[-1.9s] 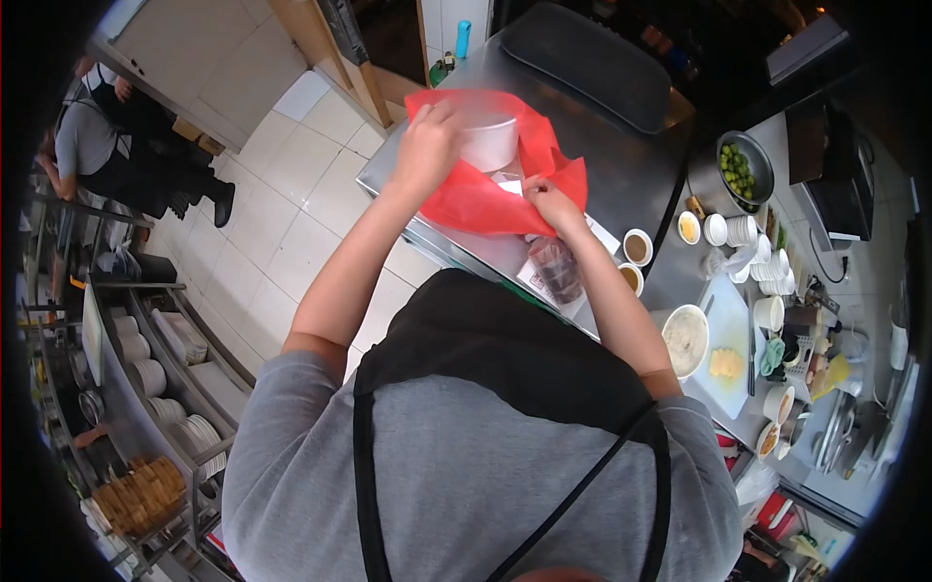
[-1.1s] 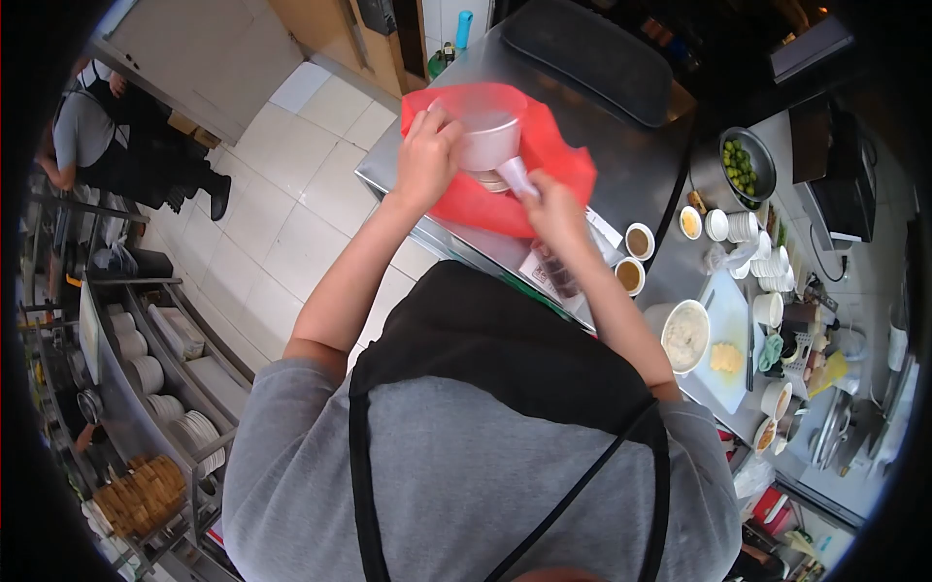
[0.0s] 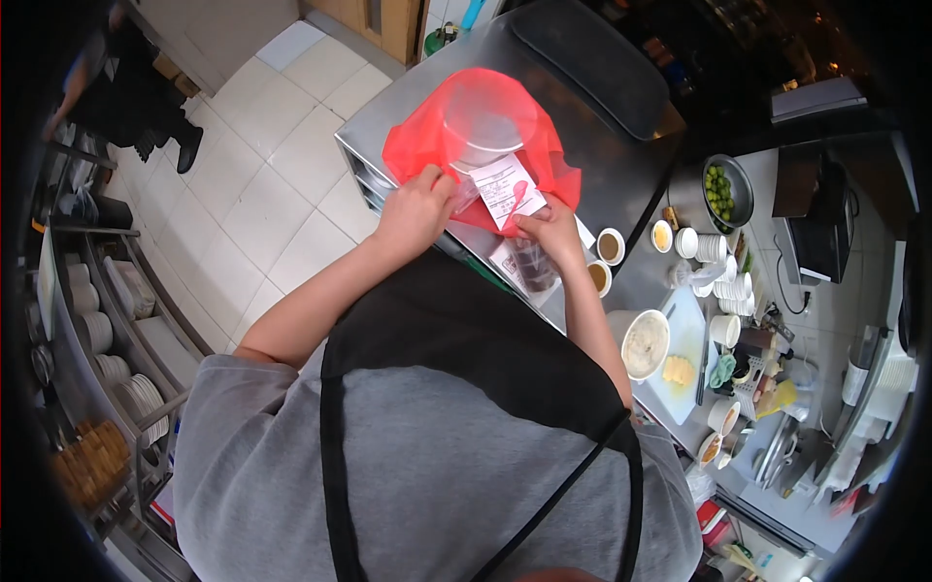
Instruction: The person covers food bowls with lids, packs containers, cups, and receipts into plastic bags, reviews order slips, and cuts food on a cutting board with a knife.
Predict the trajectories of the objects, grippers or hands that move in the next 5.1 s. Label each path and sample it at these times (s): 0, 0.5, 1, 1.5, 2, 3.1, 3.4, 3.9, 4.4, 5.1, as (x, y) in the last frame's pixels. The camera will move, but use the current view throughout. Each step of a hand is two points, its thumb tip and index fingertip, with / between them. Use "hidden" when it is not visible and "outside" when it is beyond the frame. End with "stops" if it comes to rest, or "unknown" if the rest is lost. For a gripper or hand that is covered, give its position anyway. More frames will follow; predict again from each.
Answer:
red plastic bag: (484, 153) (484, 149) (484, 120) (606, 25) (621, 65) stops
white lidded food tub: (486, 119) (501, 125) (512, 110) hidden hidden hidden hidden hidden hidden hidden
printed receipt with red mark: (507, 191) (521, 178) (577, 118) (611, 83) (633, 62) hidden hidden hidden hidden hidden
white tub of orange food: (724, 416) (724, 416) (724, 416) (724, 416) (724, 416) (724, 416) (724, 416) (725, 416) (717, 397) (701, 347)
left hand: (456, 203)/(446, 181) (455, 130)/(477, 101) (549, 36)/(566, 33) outside (684, 27)/(681, 18) (732, 418)/(734, 417) (727, 423)/(723, 420) (724, 406)/(721, 403) (702, 401)/(698, 395) (689, 321)/(679, 317)
right hand: (518, 217)/(524, 190) (572, 156)/(600, 124) (652, 147)/(679, 112) (661, 412)/(669, 407) (603, 489)/(611, 490) (688, 494)/(696, 488) (706, 485)/(712, 479) (808, 480)/(812, 477) unknown

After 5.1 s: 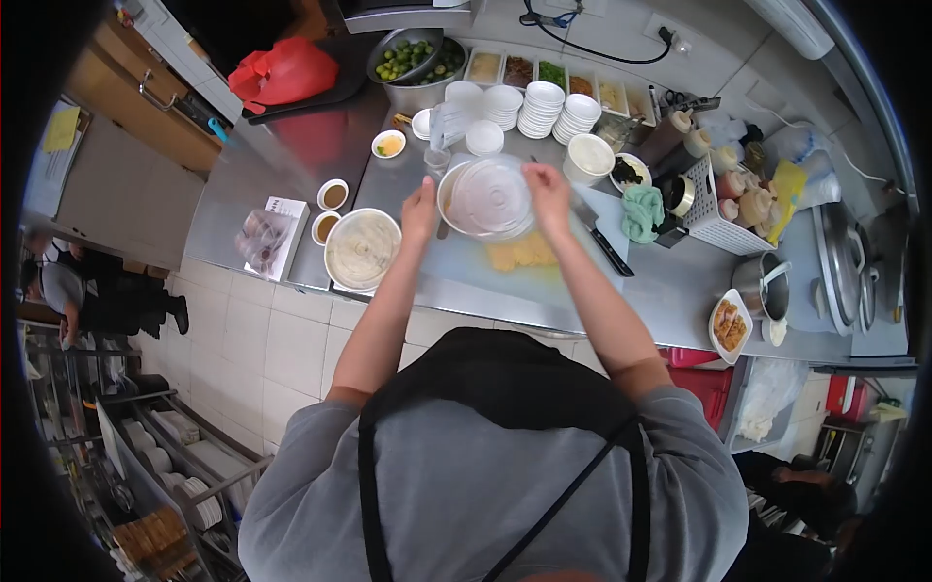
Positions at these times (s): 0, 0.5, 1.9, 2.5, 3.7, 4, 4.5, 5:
left hand: (431, 187)/(436, 193) (442, 176)/(445, 173) (676, 233)/(680, 237) (662, 229)/(657, 224) (453, 184)/(452, 189) (441, 159)/(437, 158) (502, 304)/(500, 303) (402, 418)/(401, 414)
right hand: (528, 172)/(527, 168) (508, 170)/(510, 166) (701, 233)/(696, 232) (675, 329)/(672, 328) (507, 226)/(507, 211) (608, 204)/(610, 203) (643, 198)/(643, 191) (501, 300)/(501, 295)

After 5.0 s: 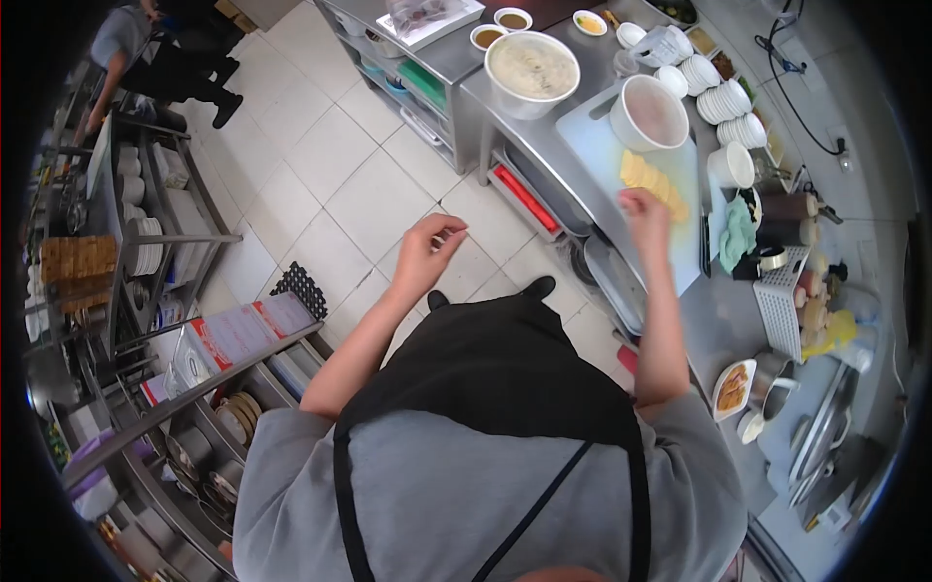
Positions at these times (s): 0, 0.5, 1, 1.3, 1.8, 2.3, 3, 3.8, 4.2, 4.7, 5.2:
clear bin of folded red bags: (526, 199) (526, 199) (523, 198) (509, 213) hidden hidden hidden (503, 207) (510, 213) stops
left hand: (462, 233)/(462, 229) (401, 294)/(397, 297) (401, 338)/(403, 341) (403, 328)/(404, 330) (397, 315)/(396, 317) (396, 329)/(395, 330) (403, 318)/(403, 321) (401, 328)/(400, 331) stops
right hand: (624, 200)/(625, 196) (496, 251)/(499, 244) (517, 213)/(519, 207) (499, 227)/(499, 216) (530, 228)/(532, 221) (519, 225)/(522, 219) (533, 225)/(536, 221) (526, 225)/(532, 223) (531, 228)/(535, 225) (537, 216)/(542, 214) (528, 215)/(534, 211)

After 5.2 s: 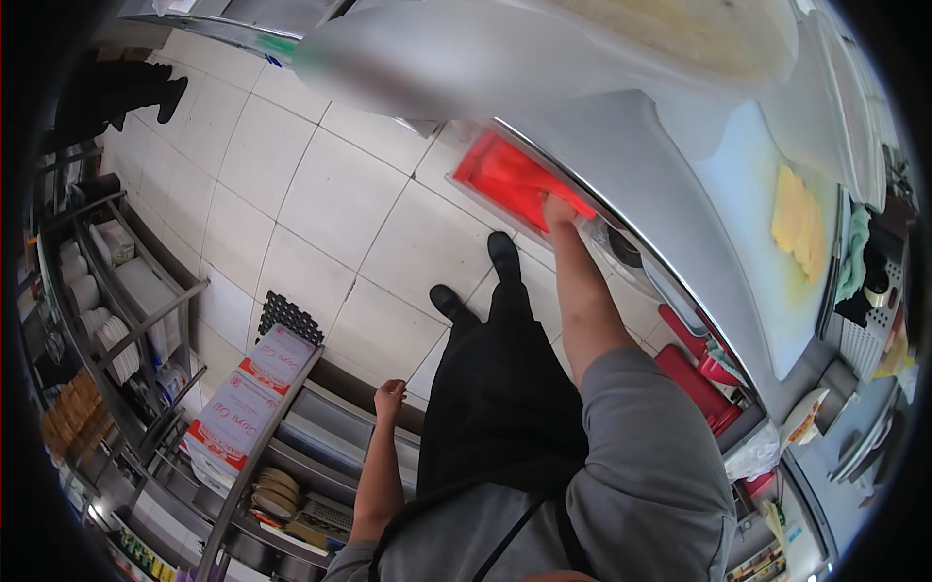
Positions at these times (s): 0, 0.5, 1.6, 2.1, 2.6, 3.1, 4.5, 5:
red plastic bag: (532, 186) (537, 201) (546, 232) (504, 361) outside hidden (633, 575) outside
left hand: (401, 383)/(403, 383) (434, 366)/(432, 361) (498, 229)/(515, 236) (535, 287)/(522, 258) unknown
right hand: (542, 190)/(550, 181) (567, 216)/(564, 208) (587, 240)/(588, 242) (498, 396)/(496, 397) (622, 503)/(624, 467) outside outside (660, 564)/(647, 558)

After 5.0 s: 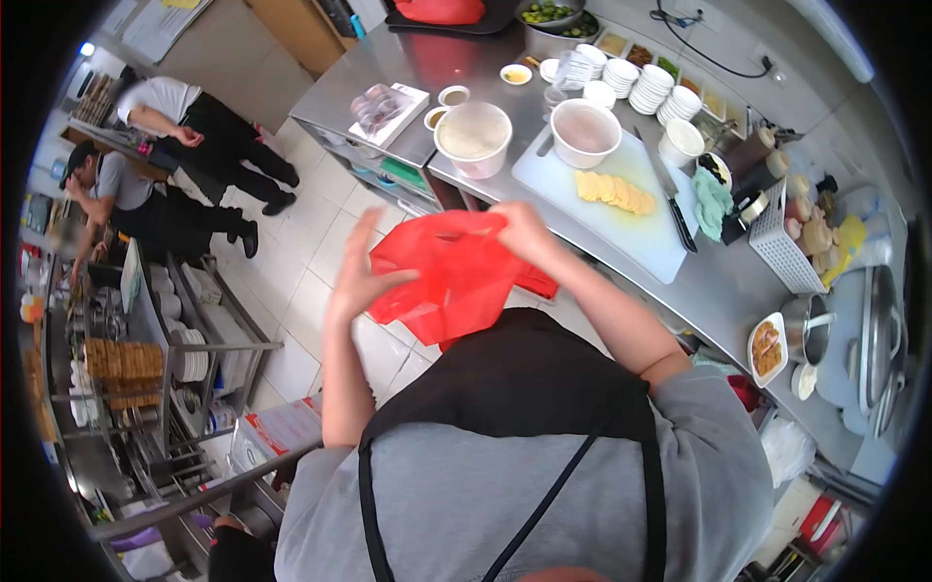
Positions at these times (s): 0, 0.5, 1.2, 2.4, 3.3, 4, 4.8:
red plastic bag: (449, 274) (479, 249) (440, 280) (356, 241) (237, 66) (299, 72) (309, 60)
lidded white tub of pale food: (473, 137) (473, 137) (473, 137) (469, 144) (283, 98) (308, 72) (330, 51)
left hand: (411, 274)/(383, 210) (424, 224)/(425, 210) (334, 294)/(341, 255) (315, 217)/(330, 187) (208, 77)/(214, 49) (266, 107)/(265, 88) (271, 88)/(265, 76)
right hand: (495, 229)/(487, 223) (428, 284)/(428, 273) (526, 233)/(533, 241) (495, 169)/(496, 151) (308, 89)/(306, 83) (324, 57)/(326, 55) (595, 153)/(610, 154)

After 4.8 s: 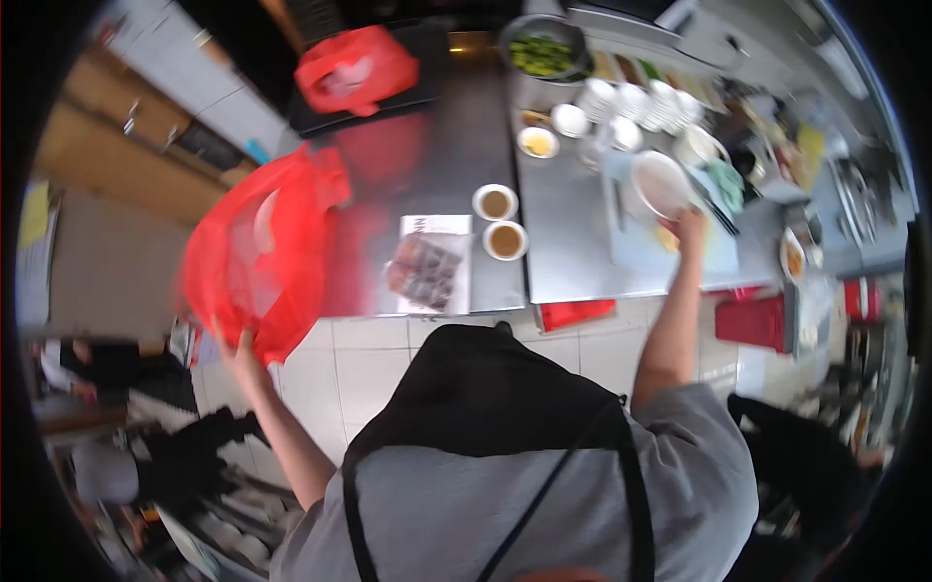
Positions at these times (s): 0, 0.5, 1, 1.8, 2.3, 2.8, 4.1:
white tub of orange food: (657, 186) (253, 227) (289, 274) (255, 277) (268, 281) (267, 270) hidden
clear round plastic lid: (661, 183) (267, 209) (286, 274) (248, 277) (263, 280) (262, 271) hidden
red plastic bag: (265, 250) (238, 307) (223, 294) (237, 265) (257, 259) (267, 259) (255, 271)
clear bag of sauce cups: (424, 271) (424, 271) (419, 267) (411, 260) (277, 235) (302, 235) hidden
white printed takeout box: (434, 263) (434, 263) (434, 263) (434, 263) (434, 263) (434, 263) (257, 256)
left hand: (248, 326)/(218, 310) (245, 349)/(212, 329) (249, 354)/(211, 322) (297, 302)/(265, 270) (306, 288)/(308, 269) (304, 296)/(309, 272) (205, 297)/(186, 268)
right hand: (676, 211)/(678, 201) (287, 232)/(271, 207) (275, 249)/(270, 243) (402, 278)/(396, 232) (286, 265)/(274, 218) (308, 216)/(300, 198) (277, 221)/(281, 213)

